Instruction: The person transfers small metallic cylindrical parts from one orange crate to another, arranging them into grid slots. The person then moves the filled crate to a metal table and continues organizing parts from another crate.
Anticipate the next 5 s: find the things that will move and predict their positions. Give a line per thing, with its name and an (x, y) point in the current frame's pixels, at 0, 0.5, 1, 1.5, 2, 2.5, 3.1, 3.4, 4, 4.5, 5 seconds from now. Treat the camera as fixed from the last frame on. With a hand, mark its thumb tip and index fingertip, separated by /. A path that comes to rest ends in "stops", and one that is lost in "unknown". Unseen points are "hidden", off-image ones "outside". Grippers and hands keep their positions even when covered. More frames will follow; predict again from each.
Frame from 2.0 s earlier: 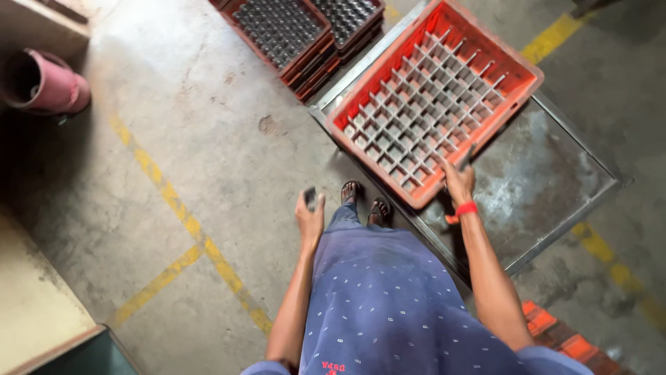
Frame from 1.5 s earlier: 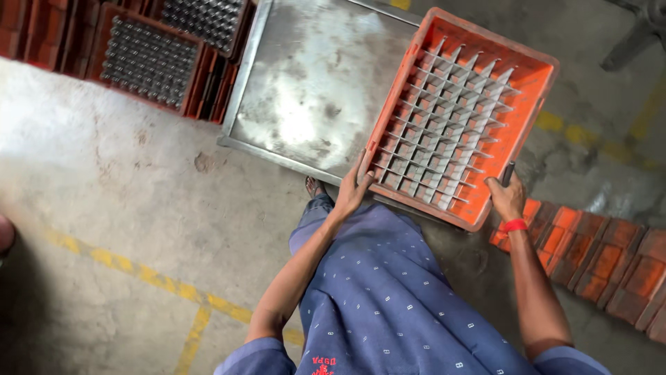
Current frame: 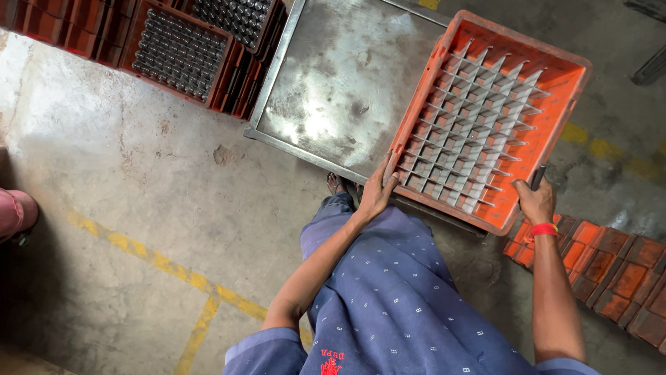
orange crate with grid dividers: (484, 123) (494, 170) stops
orange crate of metal cylinders: (179, 54) (179, 54) (179, 54) (179, 54) (179, 54) (179, 54) (188, 76) (212, 105) (189, 150) (243, 159) (320, 128)
metal gauge tool with rod handle: (537, 179) (593, 195) (327, 184) (270, 153) (251, 112) (246, 84) (254, 126) (258, 148) (268, 196) (341, 198) (345, 227)
small dark metal ring: hidden (307, 187) (247, 259) (209, 206) (176, 205) (188, 173) hidden hidden hidden hidden hidden
left hand: (397, 174)/(388, 150) (311, 181)/(311, 176) (248, 243)/(251, 244) (209, 193)/(215, 194) (179, 191)/(186, 194) (191, 164)/(197, 166) (185, 106)/(180, 99) (209, 83)/(201, 73) (155, 123)/(158, 125) (173, 125)/(177, 129) (323, 47)/(305, 49)
right hand: (515, 180)/(520, 182) (605, 169)/(582, 163) (320, 184)/(326, 188) (257, 156)/(267, 162) (230, 96)/(243, 118) (225, 75)/(243, 82) (211, 113)/(242, 117) (234, 146)/(237, 153) (248, 197)/(256, 199) (322, 204)/(333, 209) (333, 211)/(332, 216)

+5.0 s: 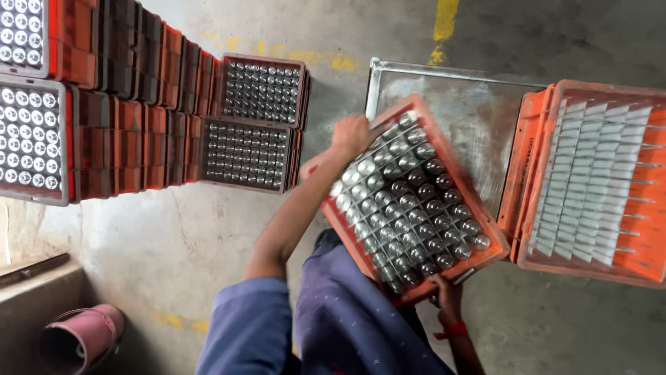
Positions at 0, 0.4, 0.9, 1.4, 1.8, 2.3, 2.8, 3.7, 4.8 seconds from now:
orange crate with grid dividers: (593, 182) (593, 182) (593, 182) (593, 182) (571, 160) (559, 159) (556, 162) (553, 167) (557, 161)
orange crate of metal cylinders: (408, 203) (439, 171) (442, 164) (432, 155) (428, 146) (431, 149) (427, 149) (430, 155) (436, 152)
metal gauge tool with rod handle: (450, 286) (420, 271) (430, 259) outside (658, 174) (642, 169) (637, 173) (631, 174) (646, 148)
left hand: (392, 127)/(368, 129) (481, 80)/(467, 79) (501, 88)/(494, 57) (355, 195)/(345, 188) (357, 191)/(337, 186) (359, 191)/(339, 188) (354, 186)/(337, 181) (353, 186)/(336, 183) (355, 182)/(338, 175)
right hand: (432, 272)/(431, 276) (418, 249)/(416, 251) (426, 248)/(413, 255) outside (622, 180)/(638, 152) (612, 180)/(622, 155) (610, 184)/(618, 160) (606, 187)/(612, 161) (620, 156)/(655, 118)

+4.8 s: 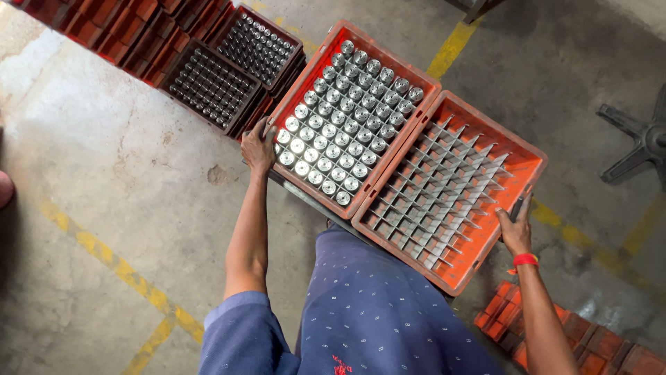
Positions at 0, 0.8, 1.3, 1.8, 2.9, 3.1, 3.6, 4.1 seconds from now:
metal gauge tool with rod handle: (517, 208) (422, 238) (405, 251) (429, 244) (428, 249) (433, 260) (421, 264) (433, 242)
metal cylinder: (342, 198) (342, 198) (349, 200) (387, 220) (370, 219) stops
metal cylinder: (352, 184) (352, 184) (352, 184) (352, 184) (352, 184) (352, 184) (344, 184) (401, 242)
left hand: (277, 125)/(266, 112) (338, 205)/(355, 198) (342, 208)/(351, 201) (389, 237)/(387, 226) (354, 237)/(367, 229) (340, 211)/(348, 201) (346, 196)/(343, 180) (398, 252)/(398, 235)
right hand: (497, 207)/(532, 187) (426, 223)/(412, 226) (402, 236)/(394, 235) (423, 228)/(424, 223) (426, 236)/(429, 232) (446, 246)/(435, 243) (421, 247)/(413, 245) (427, 226)/(430, 222)

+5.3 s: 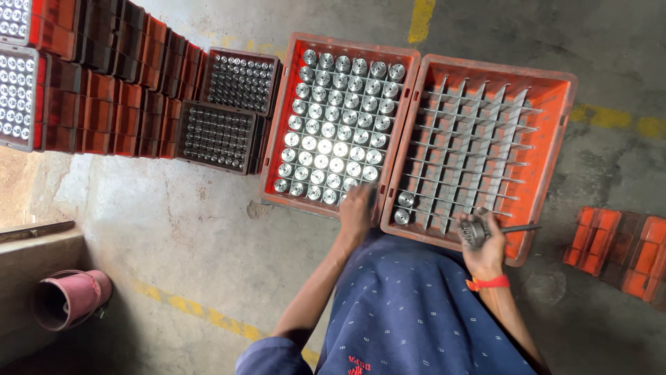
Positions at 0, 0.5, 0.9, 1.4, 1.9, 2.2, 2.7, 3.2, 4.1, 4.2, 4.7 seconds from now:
metal gauge tool with rod handle: (485, 232) (471, 238) (470, 221) (468, 219) (488, 221) (481, 231) (482, 236) (479, 217) (494, 218) (487, 221) (476, 228)
metal cylinder: (369, 174) (357, 174) (424, 221) (448, 236) (417, 220) stops
metal cylinder: (350, 184) (350, 184) (350, 184) (350, 184) (350, 184) (350, 184) (336, 194) (448, 229) (420, 205) stops
metal cylinder: (346, 200) (346, 200) (346, 200) (346, 200) (346, 200) (346, 200) (346, 200) (346, 200) (346, 200) (346, 200) (333, 194)
left hand: (373, 201)/(373, 184) (364, 184)/(356, 166) (432, 228)/(426, 216) (457, 248)/(448, 230) (408, 229)/(418, 219) (362, 200)/(357, 184) (350, 199)/(338, 180) (454, 241)/(445, 224) (406, 223)/(418, 200) (400, 223)/(416, 203) (352, 198)/(344, 193)
right hand: (487, 212)/(479, 212) (465, 220)/(455, 222) (459, 207)/(457, 201) (454, 206)/(452, 199) (484, 205)/(484, 201) (474, 215)/(474, 210) (470, 221)/(469, 215) (470, 201)/(470, 195) (487, 202)/(488, 197) (482, 206)/(483, 201) (466, 214)/(466, 209)

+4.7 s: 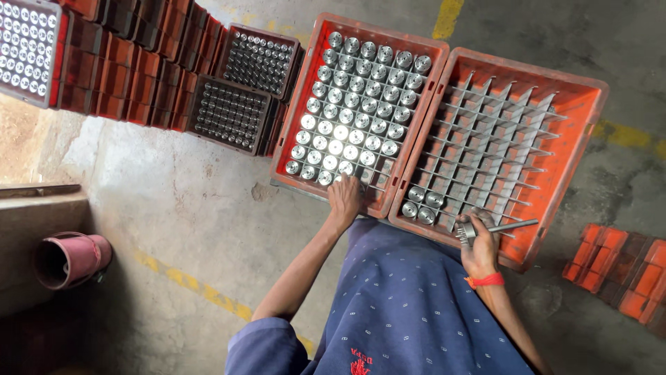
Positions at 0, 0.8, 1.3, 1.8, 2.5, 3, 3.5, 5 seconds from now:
metal gauge tool with rod handle: (482, 231) (498, 224) (499, 223) (500, 232) (481, 234) (483, 228) (521, 224) (483, 223)
metal cylinder: (342, 182) (462, 231) (469, 234) (445, 220) stops
metal cylinder: (366, 158) (366, 158) (366, 158) (366, 158) (367, 162) (457, 235) (444, 206) (452, 205)
metal cylinder: (389, 148) (389, 148) (389, 148) (389, 148) (389, 148) (389, 148) (389, 148) (459, 230)
left hand: (360, 189)/(353, 183) (461, 240)/(454, 220) (462, 247)/(455, 224) (400, 205)/(405, 195) (388, 172)/(379, 167) (458, 249)/(455, 231) (425, 223)/(446, 202) (462, 243)/(453, 225)
right hand: (473, 217)/(474, 212) (487, 207)/(488, 202) (490, 208)/(492, 203) (493, 218)/(494, 212) (473, 221)/(474, 214) (470, 209)/(470, 204) (515, 206)/(518, 201) (473, 205)/(474, 200)

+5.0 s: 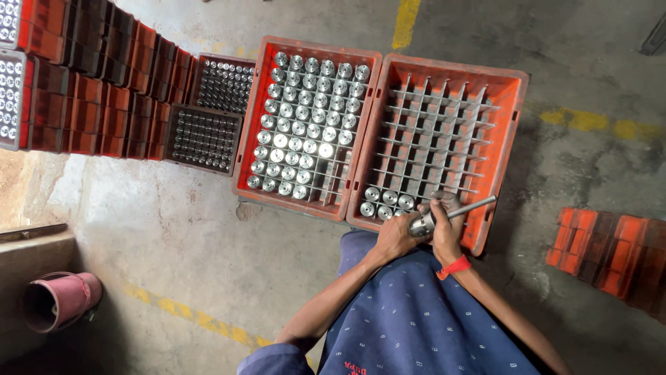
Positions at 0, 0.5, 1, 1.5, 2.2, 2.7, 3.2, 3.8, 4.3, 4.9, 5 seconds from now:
metal gauge tool with rod handle: (445, 217) (477, 213) (479, 226) (465, 230) (453, 219) (508, 215) (496, 236) (461, 221) (433, 206) (464, 219) (479, 221)
metal cylinder: (326, 151) (326, 151) (326, 151) (326, 154) (428, 230) (434, 224) (430, 222) hidden hidden hidden hidden
metal cylinder: (307, 161) (307, 161) (307, 161) (307, 161) (307, 161) (307, 161) (307, 161) (303, 178) (370, 193) (436, 231) (447, 232)
left hand: (429, 238)/(421, 222) (435, 241)/(428, 218) (363, 193)/(363, 183) (335, 161)/(322, 151) (437, 244)/(430, 228) (440, 240)/(436, 216) (361, 215)/(354, 204) (311, 184)/(298, 174) (387, 198)/(378, 191) (446, 249)/(438, 230) (453, 249)/(445, 227)
right hand: (434, 200)/(435, 195) (466, 198)/(466, 192) (472, 211)/(473, 204) (455, 215)/(455, 210) (440, 204)/(439, 199) (496, 200)/(495, 195) (484, 223)/(482, 217) (451, 210)/(450, 205) (421, 192)/(420, 186) (452, 206)/(451, 199) (470, 207)/(470, 199)

